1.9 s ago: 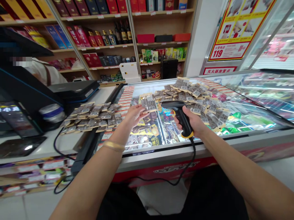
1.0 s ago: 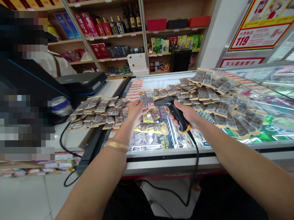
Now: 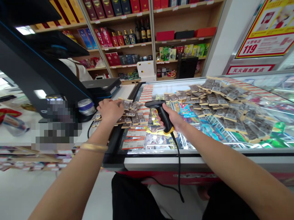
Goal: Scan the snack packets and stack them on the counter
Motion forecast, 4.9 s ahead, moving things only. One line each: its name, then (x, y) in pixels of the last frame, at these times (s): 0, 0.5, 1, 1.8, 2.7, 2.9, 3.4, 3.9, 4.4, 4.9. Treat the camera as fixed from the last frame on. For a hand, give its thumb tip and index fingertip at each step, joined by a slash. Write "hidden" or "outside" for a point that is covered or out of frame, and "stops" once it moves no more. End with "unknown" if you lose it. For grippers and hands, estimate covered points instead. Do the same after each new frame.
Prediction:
black and yellow barcode scanner: (161, 112) (197, 106) (269, 115) (271, 114) (193, 108) (192, 113) (190, 115) (184, 109) (179, 112) (256, 107)
tan-edged snack packet: (119, 105) (126, 104) hidden hidden hidden hidden hidden hidden hidden hidden
tan-edged snack packet: hidden hidden (221, 111) (224, 109) (158, 103) (158, 104) (158, 104) (140, 106) (136, 109) (140, 107)
left hand: (123, 105)/(122, 104) (156, 101)/(157, 99) (213, 111)/(213, 113) (211, 116)/(214, 112) (158, 103)/(157, 101) (158, 102)/(158, 101) (159, 103)/(159, 102) (143, 104)/(142, 103) (142, 104)/(143, 105) (190, 104)/(191, 108)
right hand: (161, 101)/(153, 111) (200, 92)/(188, 104) (286, 102)/(252, 110) outside/(253, 110) (194, 96)/(183, 107) (191, 101)/(182, 112) (188, 104)/(181, 115) (184, 97)/(176, 109) (180, 100)/(172, 110) (268, 92)/(238, 104)

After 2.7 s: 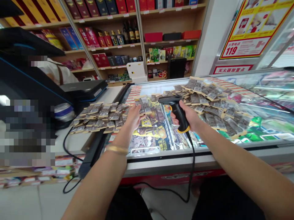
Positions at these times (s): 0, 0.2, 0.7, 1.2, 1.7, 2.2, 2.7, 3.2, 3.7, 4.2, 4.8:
black and yellow barcode scanner: (176, 109) (176, 114) (174, 116) (168, 109) (164, 113) (231, 105) (238, 113) (240, 112) (192, 105) (179, 115) (178, 116)
tan-edged snack packet: (144, 105) (144, 106) (145, 106) (126, 109) (122, 111) (126, 109) stops
tan-edged snack packet: hidden hidden hidden hidden hidden hidden (196, 107) (197, 112) (154, 103) (148, 105) (149, 105)
left hand: (144, 105)/(142, 103) (144, 104)/(144, 102) (145, 105)/(146, 104) (128, 106)/(128, 105) (128, 107)/(129, 107) (175, 105)/(176, 108) (190, 106)/(193, 106) (191, 116)/(193, 113) (154, 112)/(155, 108) (151, 112)/(150, 108) (151, 113)/(150, 108)
right hand: (177, 97)/(168, 108) (174, 102)/(167, 113) (171, 105)/(166, 116) (166, 98)/(160, 110) (164, 100)/(156, 111) (240, 91)/(217, 103) (249, 101)/(227, 110) (250, 100)/(228, 109) (194, 90)/(181, 102) (177, 104)/(170, 113) (175, 105)/(171, 116)

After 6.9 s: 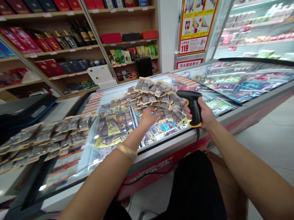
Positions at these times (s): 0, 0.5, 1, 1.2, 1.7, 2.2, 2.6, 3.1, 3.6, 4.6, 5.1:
black and yellow barcode scanner: (193, 105) (189, 104) (134, 116) (136, 119) (135, 120) (123, 120) (108, 125) (138, 113) (202, 108) stops
tan-edged snack packet: (163, 114) (149, 121) (103, 116) (103, 117) (103, 118) (61, 120) (46, 134) (57, 130) hidden hidden hidden
left hand: (162, 114)/(157, 114) (149, 120)/(147, 120) (106, 115)/(105, 117) (107, 117)/(106, 121) (107, 118)/(106, 121) (59, 118)/(67, 115) (61, 128)/(64, 128) (106, 114)/(111, 112) (172, 117)/(174, 118) unknown
right hand: (197, 95)/(187, 105) (193, 95)/(183, 104) (130, 105)/(127, 117) (130, 109)/(128, 120) (129, 110)/(129, 121) (118, 108)/(117, 121) (102, 114)/(100, 126) (135, 101)/(131, 114) (207, 98)/(197, 108) (209, 95)/(197, 107) (207, 95)/(196, 106)

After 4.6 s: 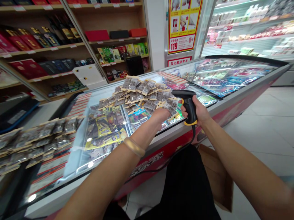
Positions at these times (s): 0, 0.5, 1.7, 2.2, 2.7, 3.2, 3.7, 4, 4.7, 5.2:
black and yellow barcode scanner: (188, 104) (187, 103) (121, 117) (121, 120) (109, 121) (106, 124) (165, 104) (180, 106) (160, 108) (123, 115)
tan-edged snack packet: hidden hidden hidden hidden hidden hidden hidden (150, 109) (122, 116) (97, 117)
right hand: (191, 91)/(182, 103) (190, 91)/(181, 103) (116, 107)/(113, 119) (115, 110)/(115, 121) (104, 110)/(102, 123) (100, 112)/(99, 126) (164, 94)/(158, 103) (181, 96)/(174, 105) (160, 97)/(154, 107) (119, 105)/(115, 118)

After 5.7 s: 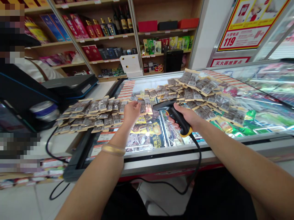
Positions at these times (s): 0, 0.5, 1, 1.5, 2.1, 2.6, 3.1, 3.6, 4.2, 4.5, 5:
black and yellow barcode scanner: (174, 114) (173, 111) (146, 109) (155, 106) (239, 113) (233, 116) (220, 117) (217, 116) (180, 107) (171, 112) (170, 114)
tan-edged snack packet: (145, 106) (136, 101) (92, 102) hidden hidden hidden hidden hidden hidden hidden hidden
tan-edged snack packet: hidden hidden hidden hidden (182, 105) (180, 105) (170, 106) (163, 106) (144, 101) (141, 102) (141, 101)
left hand: (140, 103)/(141, 107) (129, 99)/(131, 97) (82, 99)/(89, 95) (94, 97)/(99, 94) (176, 111)/(174, 111) (171, 111)/(172, 113) (173, 106)/(172, 107) (155, 103)/(161, 104) (144, 103)/(135, 90) (142, 103)/(135, 95) (141, 103)/(137, 95)
right hand: (170, 102)/(166, 114) (170, 98)/(163, 109) (143, 95)/(138, 107) (155, 93)/(146, 105) (249, 100)/(227, 110) (241, 103)/(221, 111) (224, 104)/(205, 112) (222, 103)/(203, 112) (179, 94)/(169, 106) (167, 100)/(160, 111) (166, 102)/(160, 112)

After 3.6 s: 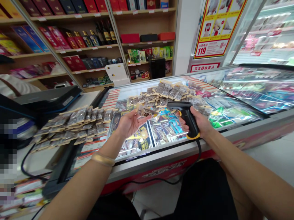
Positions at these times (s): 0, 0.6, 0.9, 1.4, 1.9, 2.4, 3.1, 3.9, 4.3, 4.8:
black and yellow barcode scanner: (187, 116) (157, 112) (150, 116) (150, 118) (147, 116) (141, 117) (140, 115) (187, 109) (200, 113) (199, 115)
tan-edged snack packet: (144, 112) (128, 109) (126, 110) (126, 109) (115, 113) (102, 117) (105, 117) (105, 113) stops
left hand: (137, 110)/(142, 110) (127, 110)/(119, 99) (125, 111)/(119, 104) (125, 111)/(121, 104) unknown
right hand: (188, 105)/(177, 113) (154, 101)/(148, 112) (145, 106)/(141, 117) (145, 108)/(142, 118) (142, 105)/(137, 116) (137, 105)/(132, 116) (138, 104)/(133, 116) (188, 98)/(180, 108) (203, 104)/(190, 110) (202, 105)/(190, 111)

